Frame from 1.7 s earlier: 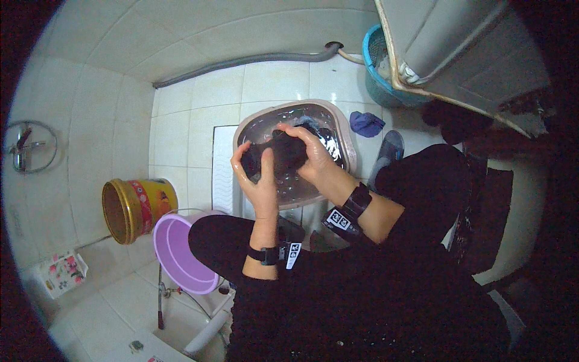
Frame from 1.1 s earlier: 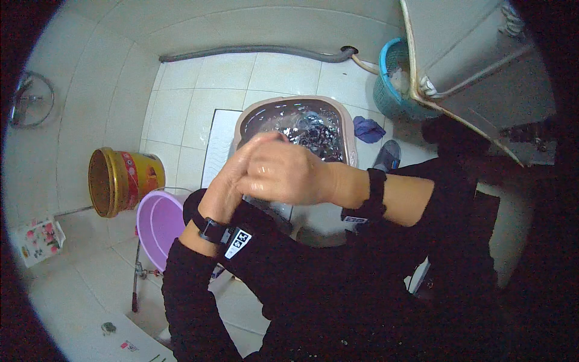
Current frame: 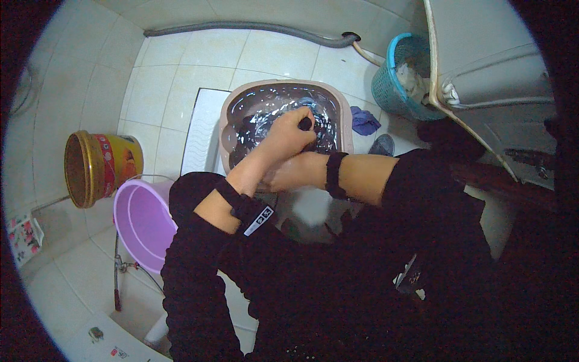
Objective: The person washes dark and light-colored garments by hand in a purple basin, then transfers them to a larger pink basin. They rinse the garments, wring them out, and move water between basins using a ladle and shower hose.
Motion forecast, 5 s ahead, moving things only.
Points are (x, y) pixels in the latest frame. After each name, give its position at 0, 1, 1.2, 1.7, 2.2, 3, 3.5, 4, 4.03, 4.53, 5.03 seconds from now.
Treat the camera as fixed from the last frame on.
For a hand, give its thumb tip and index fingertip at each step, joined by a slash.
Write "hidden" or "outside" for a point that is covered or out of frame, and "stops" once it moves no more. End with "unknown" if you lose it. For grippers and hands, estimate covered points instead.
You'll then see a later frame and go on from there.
black sock: (306, 125) (213, 110) (142, 169) (166, 213) hidden hidden hidden hidden hidden hidden hidden
light blue sock: (308, 103) (308, 103) (307, 103) (306, 102) (303, 101) (303, 154) (285, 127) (294, 127) (294, 128) (291, 133) (304, 127)
left hand: (312, 134)/(310, 126) (197, 92)/(186, 94) (113, 157)/(107, 166) (118, 202)/(103, 206) (265, 125)/(276, 128) (284, 135)/(295, 135) (282, 138)/(277, 138) (281, 137)/(283, 137) (280, 137)/(283, 136) (284, 139)/(295, 139) (272, 135)/(275, 135)
right hand: (267, 180)/(258, 177) (285, 143)/(278, 139) (307, 112)/(299, 100) (320, 111)/(325, 109) (298, 104)/(307, 111) (293, 122)/(302, 128) (300, 137)/(299, 132) (296, 123)/(302, 125) (295, 122)/(300, 125) (283, 146)/(293, 153) (328, 89)/(325, 98)

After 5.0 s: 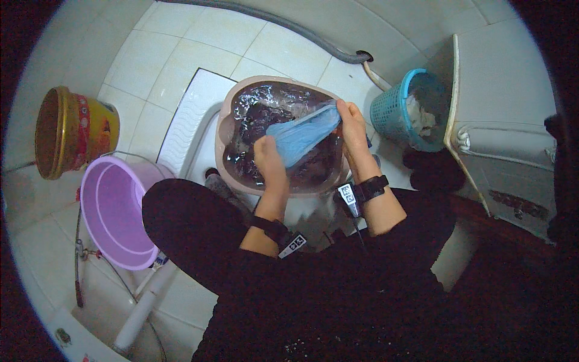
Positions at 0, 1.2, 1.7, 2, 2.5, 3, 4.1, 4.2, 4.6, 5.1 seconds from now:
light blue sock: (301, 134) (282, 137) (279, 135) (289, 150) (275, 132) (287, 136) (276, 137) (277, 136) (292, 152) (302, 161)
left hand: (269, 136)/(271, 137) (288, 159)/(278, 151) (263, 137)/(285, 141) (279, 135)/(288, 137) (284, 140)/(277, 137) (264, 137)/(282, 131) (273, 141)/(270, 140) (271, 140)/(267, 140) (257, 137)/(281, 134) (288, 139)/(294, 142)
right hand: (339, 102)/(332, 111) (304, 137)/(310, 131) (273, 159)/(284, 163) (293, 127)/(297, 135) (293, 145)/(294, 141) (280, 155)/(285, 159) (296, 142)/(298, 140) (297, 127)/(300, 131) (291, 142)/(288, 153) (298, 120)/(301, 129)

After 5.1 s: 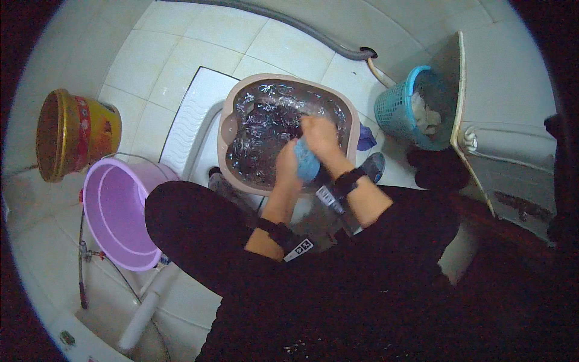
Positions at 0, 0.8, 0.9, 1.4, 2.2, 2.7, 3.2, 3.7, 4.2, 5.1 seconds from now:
light blue sock: (306, 160) (284, 137) (293, 130) (311, 134) (302, 160) (293, 149) (289, 166) (290, 170) (287, 145) hidden
left hand: (291, 137)/(298, 140) (294, 153)/(274, 140) (298, 149)/(270, 126) (304, 141)/(284, 118) (287, 122)/(300, 130) (306, 138)/(304, 124) (289, 131)/(294, 136) (280, 133)/(285, 141) (279, 118)/(276, 122) outside/(67, 208)
right hand: (301, 119)/(305, 127) (309, 124)/(308, 124) (314, 124)/(313, 122) (335, 117)/(335, 132) (298, 147)/(286, 161) (286, 171)/(289, 168) (280, 179)/(290, 164) (289, 176)/(296, 165) (284, 167)/(291, 135) (311, 140)/(317, 134)

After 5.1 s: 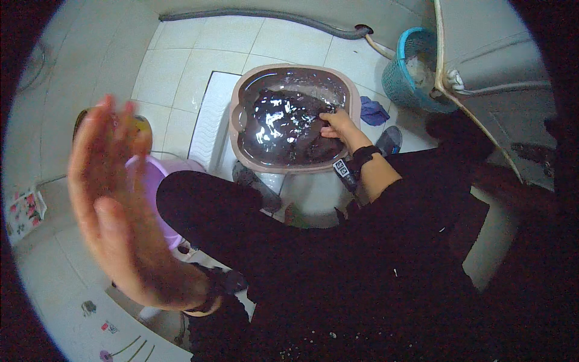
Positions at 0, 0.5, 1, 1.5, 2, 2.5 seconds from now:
dark brown sock: (313, 138) (307, 128) (307, 127) (310, 130) (307, 132) (306, 125)
right hand: (319, 117)/(327, 112) (310, 123)/(319, 113) (317, 111)/(321, 117) (318, 116)/(326, 115) (315, 129)/(323, 122) (313, 108)/(315, 107)

